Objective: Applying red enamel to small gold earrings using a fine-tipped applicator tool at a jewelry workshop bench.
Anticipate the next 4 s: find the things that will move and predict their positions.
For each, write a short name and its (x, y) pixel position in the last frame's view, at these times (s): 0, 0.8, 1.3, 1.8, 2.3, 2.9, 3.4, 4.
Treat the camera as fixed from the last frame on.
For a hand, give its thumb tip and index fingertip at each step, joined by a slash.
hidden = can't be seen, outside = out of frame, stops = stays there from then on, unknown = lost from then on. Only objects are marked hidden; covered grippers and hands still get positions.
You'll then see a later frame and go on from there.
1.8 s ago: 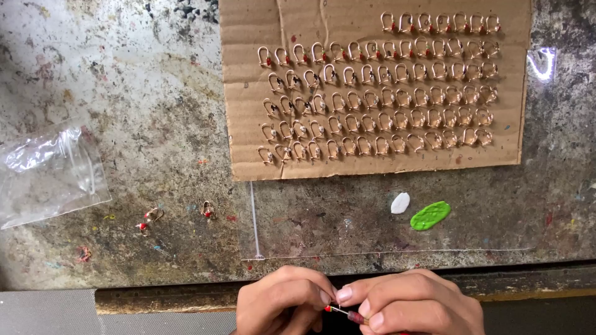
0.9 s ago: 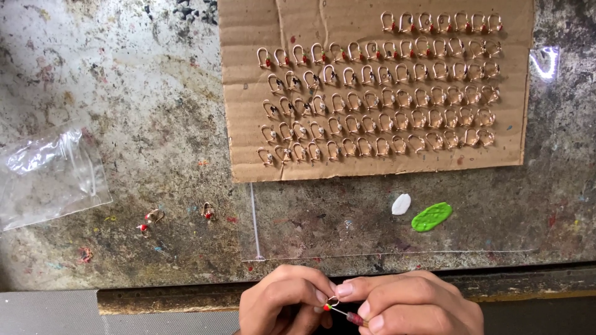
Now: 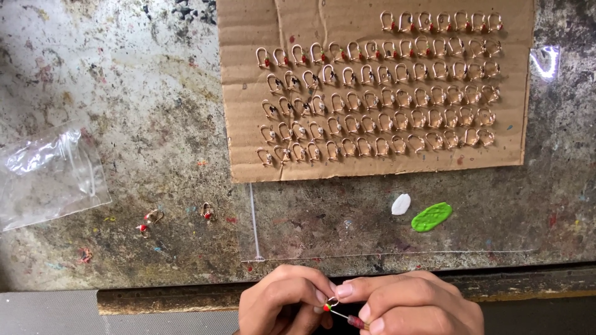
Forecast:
small gold earring with red and green enamel: (330, 304) (329, 304) (329, 304) (329, 304) (328, 304) (324, 319) (344, 318) (329, 314)
red fine-tipped applicator tool: (361, 324) (360, 324) (360, 322) (359, 321) (357, 324) (370, 317) (381, 327) outside
left hand: (319, 300)/(321, 301) (321, 298)/(323, 301) (320, 299)/(322, 300) (318, 296)/(321, 299) (320, 294)/(320, 300) (324, 316)/(319, 317) (337, 306)/(334, 313) (319, 306)/(321, 301)
right hand: (356, 325)/(374, 329) (357, 322)/(377, 328) (360, 319)/(376, 327) (365, 314)/(377, 329) (369, 317)/(375, 332) (368, 329)/(392, 327) outside (357, 333)/(363, 333)

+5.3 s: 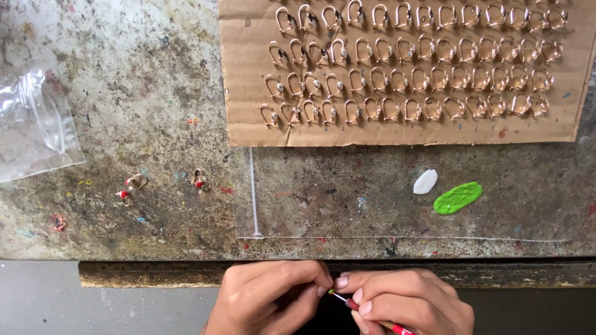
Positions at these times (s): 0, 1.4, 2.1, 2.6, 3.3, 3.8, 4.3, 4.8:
right hand: (348, 303)/(358, 310) (345, 298)/(360, 312) (344, 298)/(360, 309) (343, 301)/(358, 309) (345, 299)/(361, 309) (347, 290)/(363, 307) (345, 296)/(362, 308) (348, 296)/(363, 310)

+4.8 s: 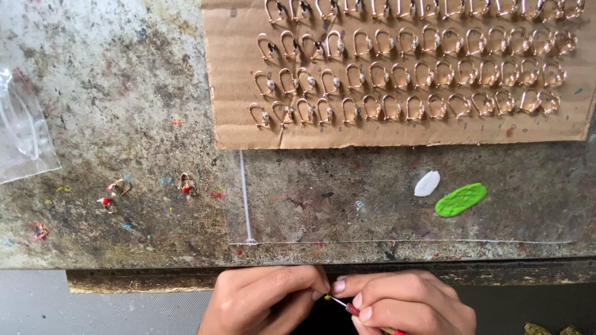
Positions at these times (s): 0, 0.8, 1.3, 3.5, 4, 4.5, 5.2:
small gold earring with red and green enamel: (328, 297) (327, 297) (328, 310) hidden (307, 318) (309, 329) (318, 334)
red fine-tipped applicator tool: (384, 329) (385, 328) outside outside hidden hidden (576, 284)
left hand: (316, 280)/(321, 285) (314, 281)/(320, 284) (319, 296)/(321, 298) unknown
right hand: (347, 305)/(363, 319) (348, 304)/(365, 320) outside/(392, 334) outside unknown

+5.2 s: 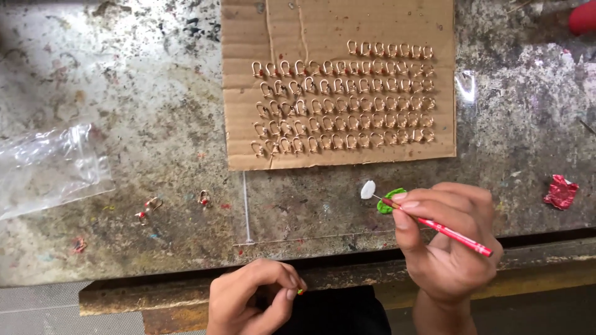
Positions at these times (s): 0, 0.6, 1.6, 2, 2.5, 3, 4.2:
small gold earring with red and green enamel: (300, 291) (299, 283) (287, 277) (288, 278) (287, 278) (288, 276) (294, 263)
red fine-tipped applicator tool: (434, 225) (427, 227) (340, 287) (339, 287) (339, 288) (346, 289) (325, 274)
left hand: (292, 282)/(292, 287) (291, 274)/(290, 277) (280, 270)/(280, 268) (281, 269)/(280, 268) (281, 269)/(279, 268) (280, 269)/(280, 267) (286, 263)/(283, 260)
right hand: (397, 208)/(410, 211) (393, 208)/(404, 209) (310, 286)/(314, 281) (310, 287)/(314, 279) (309, 292)/(314, 284) (318, 293)/(325, 280) (328, 293)/(330, 282)

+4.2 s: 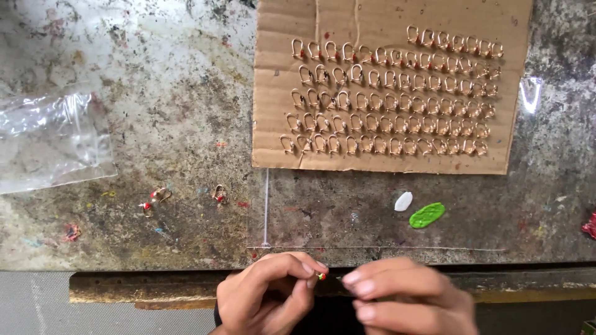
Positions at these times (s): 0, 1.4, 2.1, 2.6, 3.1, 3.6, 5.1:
red fine-tipped applicator tool: (359, 296) (374, 308) (347, 293) (350, 296) (477, 276) (476, 255) (378, 308)
right hand: (361, 317)/(366, 307) (343, 297)/(355, 296) (339, 306)/(356, 301) (343, 307)/(363, 301) (425, 241)/(446, 246) (427, 223)/(437, 227) (343, 301)/(354, 297)

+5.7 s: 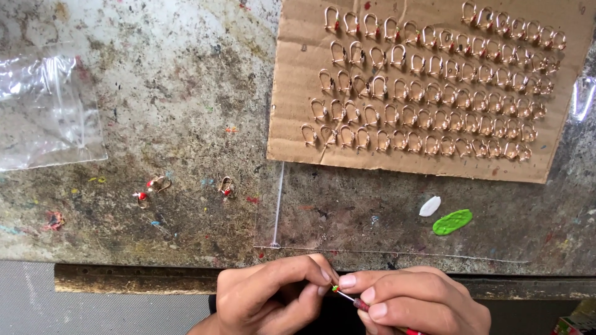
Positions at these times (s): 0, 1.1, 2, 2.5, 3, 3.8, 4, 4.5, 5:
small gold earring with red and green enamel: (334, 288) (342, 288) (422, 120) outside (470, 2) outside (478, 2) (475, 3) outside
red fine-tipped applicator tool: (399, 327) outside outside (434, 306) (420, 295) (421, 296) (422, 297) (427, 301) (429, 301)
left hand: (321, 279)/(322, 275) (328, 286)/(325, 282) (401, 183)/(418, 164) outside/(468, 3) outside outside outside outside/(465, 2) outside
right hand: (357, 312)/(374, 311) outside (443, 318)/(456, 328) (421, 307)/(441, 310) (423, 301)/(424, 295) (424, 302)/(425, 297) (423, 303)/(425, 296) (432, 308)/(429, 301) (430, 306)/(429, 303)

